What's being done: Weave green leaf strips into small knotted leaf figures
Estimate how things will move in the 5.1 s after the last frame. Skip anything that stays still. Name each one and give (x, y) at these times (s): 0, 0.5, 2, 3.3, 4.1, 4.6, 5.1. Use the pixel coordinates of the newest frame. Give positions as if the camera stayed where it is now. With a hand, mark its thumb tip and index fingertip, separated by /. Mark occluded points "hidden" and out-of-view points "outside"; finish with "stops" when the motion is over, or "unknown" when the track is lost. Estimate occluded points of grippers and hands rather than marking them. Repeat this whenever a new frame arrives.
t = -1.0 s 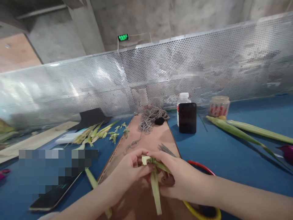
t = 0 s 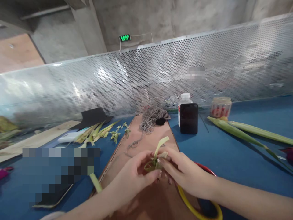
knotted green leaf strip figure: (155, 163) (153, 158) (155, 167) (150, 168) stops
left hand: (161, 170)/(163, 158) (155, 156)/(155, 156) (158, 173)/(160, 177) (158, 173)/(158, 171) (159, 172)/(158, 176) (160, 175)/(160, 175) (161, 180)/(161, 179)
right hand: (160, 159)/(153, 159) (167, 147)/(160, 139) (160, 158)/(169, 165) (161, 172)/(155, 173) (166, 167)/(158, 170) (164, 171)/(158, 172) (163, 174)/(155, 173)

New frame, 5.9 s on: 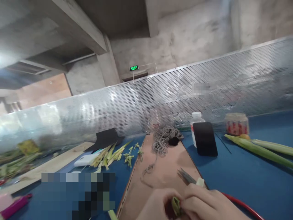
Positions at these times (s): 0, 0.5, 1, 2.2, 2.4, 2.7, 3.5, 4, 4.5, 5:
knotted green leaf strip figure: (176, 205) (177, 200) (177, 195) (171, 183) (173, 185) (169, 183) (167, 175) (171, 180) (169, 183) (177, 194)

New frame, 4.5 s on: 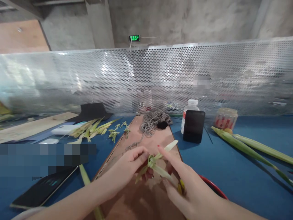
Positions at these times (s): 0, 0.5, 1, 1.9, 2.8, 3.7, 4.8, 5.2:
knotted green leaf strip figure: (152, 162) (158, 172) (155, 170) (157, 173) (159, 170) (158, 170) (157, 169) (156, 172)
left hand: (151, 151)/(152, 163) (156, 161)/(154, 174) (152, 158)/(149, 171) (155, 163)/(159, 172) (161, 164)/(165, 167) (158, 162)/(161, 160) (159, 167)/(158, 162) (161, 179)/(160, 171)
right hand: (168, 181)/(159, 149) (162, 179)/(160, 189) (165, 183)/(160, 190) (168, 186)/(164, 190) (161, 173)/(159, 182) (161, 172)/(159, 183) (161, 174)/(158, 185) (168, 176)/(159, 170)

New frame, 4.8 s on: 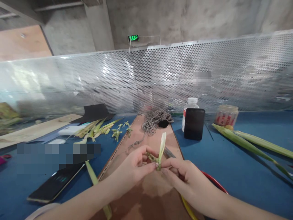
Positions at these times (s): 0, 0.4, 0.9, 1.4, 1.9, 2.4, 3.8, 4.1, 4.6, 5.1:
knotted green leaf strip figure: (158, 164) (157, 168) (157, 169) (159, 168) (163, 170) (166, 170) (161, 158) (161, 162) stops
left hand: (160, 163)/(159, 158) (162, 174)/(162, 167) (156, 175)/(161, 159) (156, 175)/(159, 166) (156, 170)/(161, 157) (160, 168)/(160, 151) (155, 159)/(160, 154) (164, 171)/(164, 160) (162, 165)/(162, 160) (159, 162)/(165, 160)
right hand: (162, 169)/(160, 179) (169, 171)/(160, 165) (168, 175)/(162, 178) (170, 175)/(166, 181) (164, 179)/(157, 165) (166, 174)/(166, 176) (168, 163)/(164, 169) (168, 167)/(168, 176) (170, 170)/(164, 168) (168, 165)/(162, 161)

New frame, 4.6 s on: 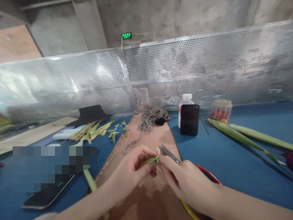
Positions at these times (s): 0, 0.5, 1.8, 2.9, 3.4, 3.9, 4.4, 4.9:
knotted green leaf strip figure: (156, 159) (155, 160) (150, 172) (153, 167) (156, 163) (157, 166) (156, 165) (156, 163)
left hand: (157, 162)/(157, 157) (153, 159)/(160, 157) (150, 181)/(152, 175) (149, 165)/(155, 148) (146, 154)/(144, 136) (148, 169)/(157, 167) (150, 166)/(153, 166) (149, 163)/(153, 165)
right hand: (165, 167)/(160, 165) (163, 162)/(157, 158) (167, 175)/(162, 180) (170, 177)/(161, 179) (169, 175)/(163, 178) (170, 175)/(161, 176) (170, 174)/(164, 181) (170, 170)/(166, 180)

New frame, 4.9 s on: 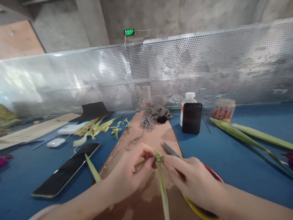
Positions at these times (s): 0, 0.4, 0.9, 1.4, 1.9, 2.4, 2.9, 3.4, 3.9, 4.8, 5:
knotted green leaf strip figure: (159, 158) (159, 155) (159, 151) (159, 157) (160, 156) (158, 162) (159, 157) (159, 156) (157, 158) (154, 154) (157, 153)
left hand: (153, 158)/(156, 160) (157, 160)/(159, 151) (157, 153)/(156, 152) (157, 159)/(154, 157) (155, 157)/(157, 154) (155, 155)/(155, 161) (155, 151)/(156, 158) (152, 147)/(159, 163) (153, 147)/(158, 150) (147, 142)/(151, 154) (153, 149)/(152, 151)
right hand: (172, 166)/(168, 175) (169, 159)/(161, 160) (169, 156)/(161, 158) (169, 161)/(160, 162) (172, 163)/(165, 163) (170, 171)/(166, 172) (171, 165)/(165, 162) (171, 163)/(162, 159) (168, 163)/(163, 158) (174, 172)/(160, 161) (174, 168)/(163, 162)

